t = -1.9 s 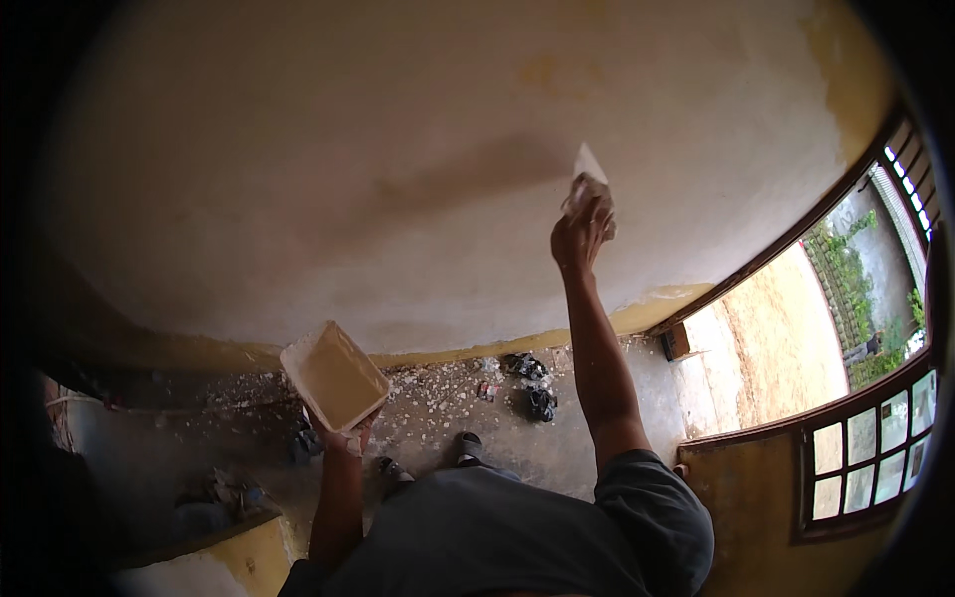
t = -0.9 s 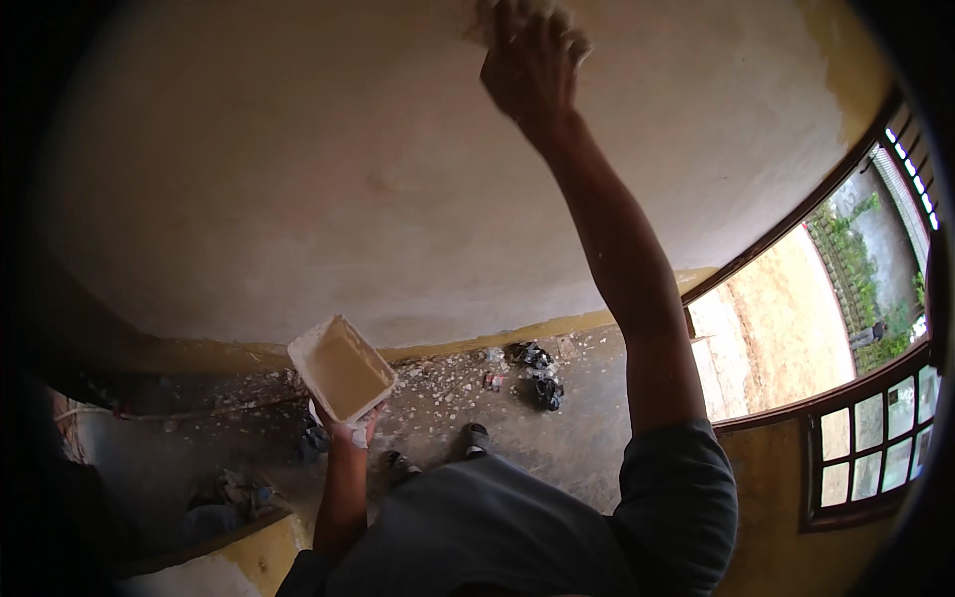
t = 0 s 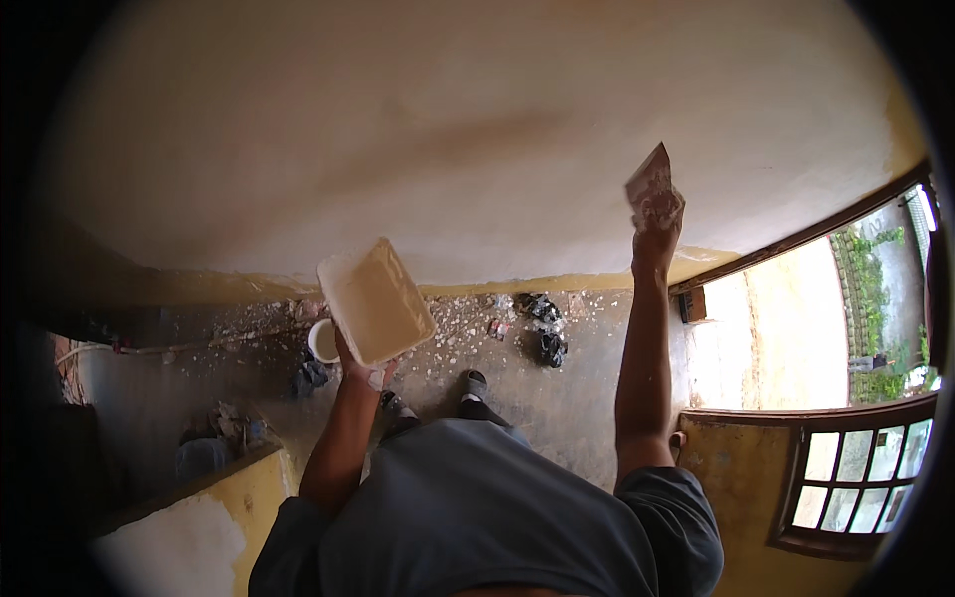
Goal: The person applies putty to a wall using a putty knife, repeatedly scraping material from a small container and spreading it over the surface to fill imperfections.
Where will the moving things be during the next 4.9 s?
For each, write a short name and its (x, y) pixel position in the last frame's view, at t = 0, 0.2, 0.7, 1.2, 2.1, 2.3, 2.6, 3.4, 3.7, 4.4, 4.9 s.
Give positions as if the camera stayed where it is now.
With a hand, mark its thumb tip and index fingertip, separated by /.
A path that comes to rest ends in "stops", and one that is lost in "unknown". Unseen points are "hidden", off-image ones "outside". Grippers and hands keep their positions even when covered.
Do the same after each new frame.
rectangular plastic putty container: (376, 303) (392, 302) (422, 305) (435, 303) hidden hidden hidden (352, 307) (352, 311) (346, 307) (352, 299)
wide reddish putty knife: (651, 182) (494, 244) (431, 290) (476, 283) (600, 103) (612, 41) (616, 30) (628, 4) (695, 36) (660, 101) (641, 134)
left hand: (345, 308)/(369, 282) (364, 303)/(384, 281) (398, 289)/(424, 275) (405, 283)/(448, 271) unknown
right hand: (640, 203)/(656, 179) (512, 256)/(530, 221) (444, 301)/(457, 265) (490, 284)/(494, 250) (623, 110)/(618, 105) (656, 36)/(633, 31) outside outside (711, 40)/(708, 35) (807, 5)/(801, 1) (671, 126)/(668, 124)

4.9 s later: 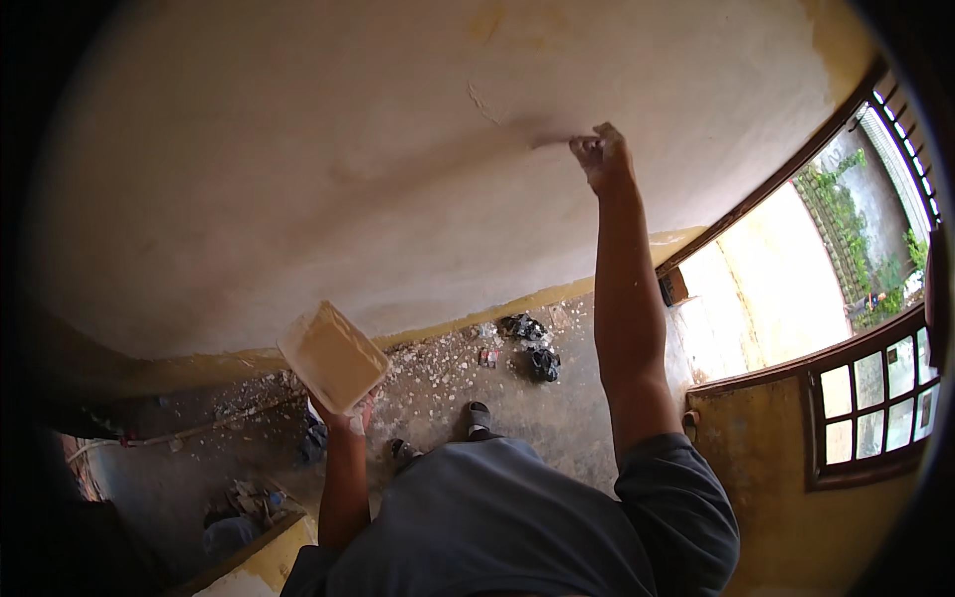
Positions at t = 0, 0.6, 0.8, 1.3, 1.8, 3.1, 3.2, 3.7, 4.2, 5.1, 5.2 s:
rectangular plastic putty container: (334, 358) (338, 355) (334, 363) (331, 362) (328, 369) (323, 367) (326, 365) (328, 368) (325, 369) stops
wide reddish putty knife: (569, 142) (647, 64) (680, 34) outside outside outside outside (503, 162) (481, 81) (506, 193) (514, 173)
left hand: (307, 376)/(330, 348) (307, 371)/(330, 341) (309, 383)/(331, 352) (303, 383)/(325, 352) (301, 386)/(320, 352) (296, 393)/(309, 360) (299, 390)/(313, 354) (302, 389)/(320, 354) (302, 387)/(317, 356) (300, 392)/(317, 364) (300, 392)/(316, 365)

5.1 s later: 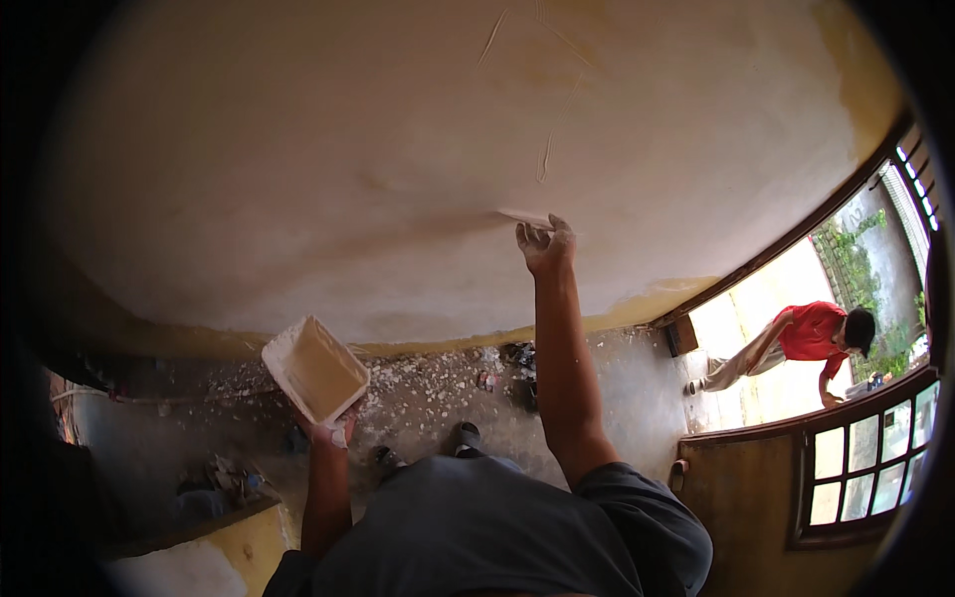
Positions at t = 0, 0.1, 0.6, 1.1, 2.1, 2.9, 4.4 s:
wide reddish putty knife: (530, 219) (540, 200) (621, 32) (570, 5) (469, 197) hidden (504, 262)
right hand: (551, 217)/(550, 214) (554, 190)/(554, 187) (616, 13)/(617, 14) (578, 17)/outside (469, 229)/(446, 208) outside (503, 272)/(505, 262)

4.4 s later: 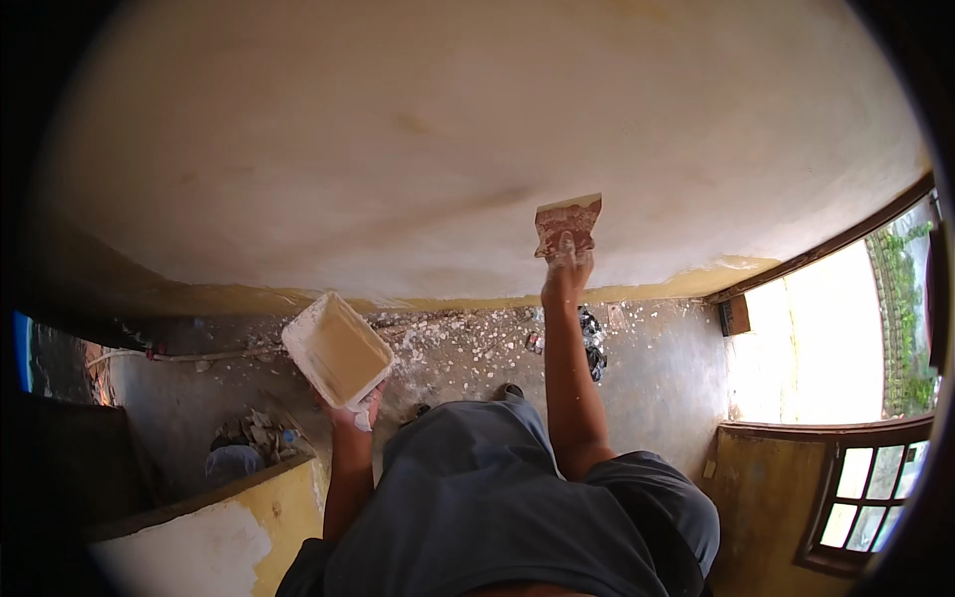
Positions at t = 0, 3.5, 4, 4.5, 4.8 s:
wide reddish putty knife: (567, 222) hidden hidden (696, 87) (626, 173)

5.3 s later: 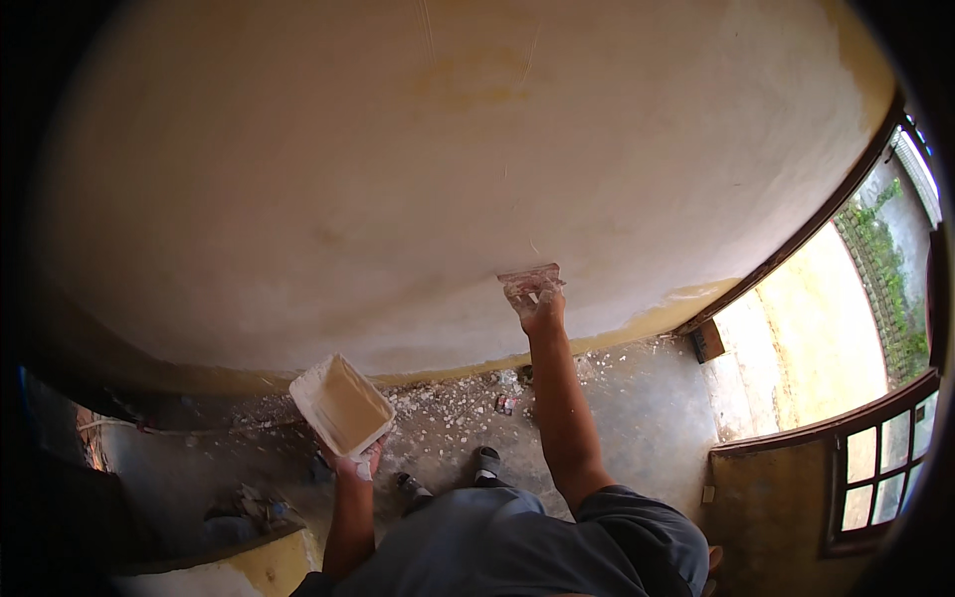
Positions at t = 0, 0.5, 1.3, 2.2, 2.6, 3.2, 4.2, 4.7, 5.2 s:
wide reddish putty knife: (530, 284) (601, 134) hidden (660, 47) (607, 17) (573, 67) (585, 54) (644, 92) (688, 128)
right hand: (531, 278)/(536, 267) (637, 122)/(624, 133) unknown

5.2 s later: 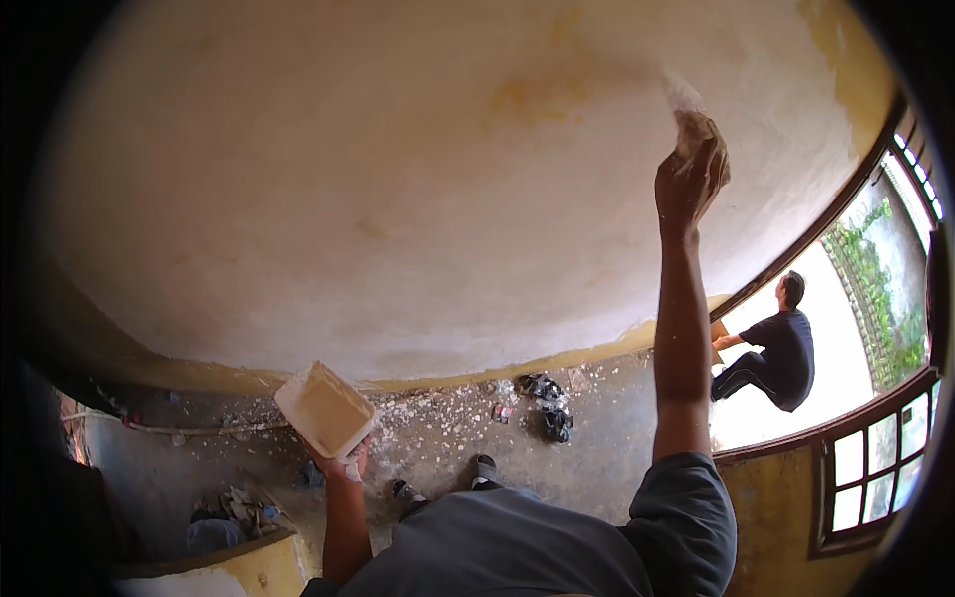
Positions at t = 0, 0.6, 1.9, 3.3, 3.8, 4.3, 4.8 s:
wide reddish putty knife: (685, 104) (479, 199) (445, 173) hidden (550, 228) (582, 287) (520, 254)
left hand: (297, 429)/(317, 399) (297, 433)/(317, 399) (299, 436)/(315, 403) (311, 420)/(338, 395) (310, 422)/(337, 397) (312, 424)/(338, 403) (318, 425)/(338, 402)
right hand: (680, 134)/(687, 116) (502, 231)/(481, 205) (466, 192)/(441, 172) (578, 12)/outside (553, 262)/(539, 240) (587, 286)/(591, 283) (532, 271)/(535, 251)

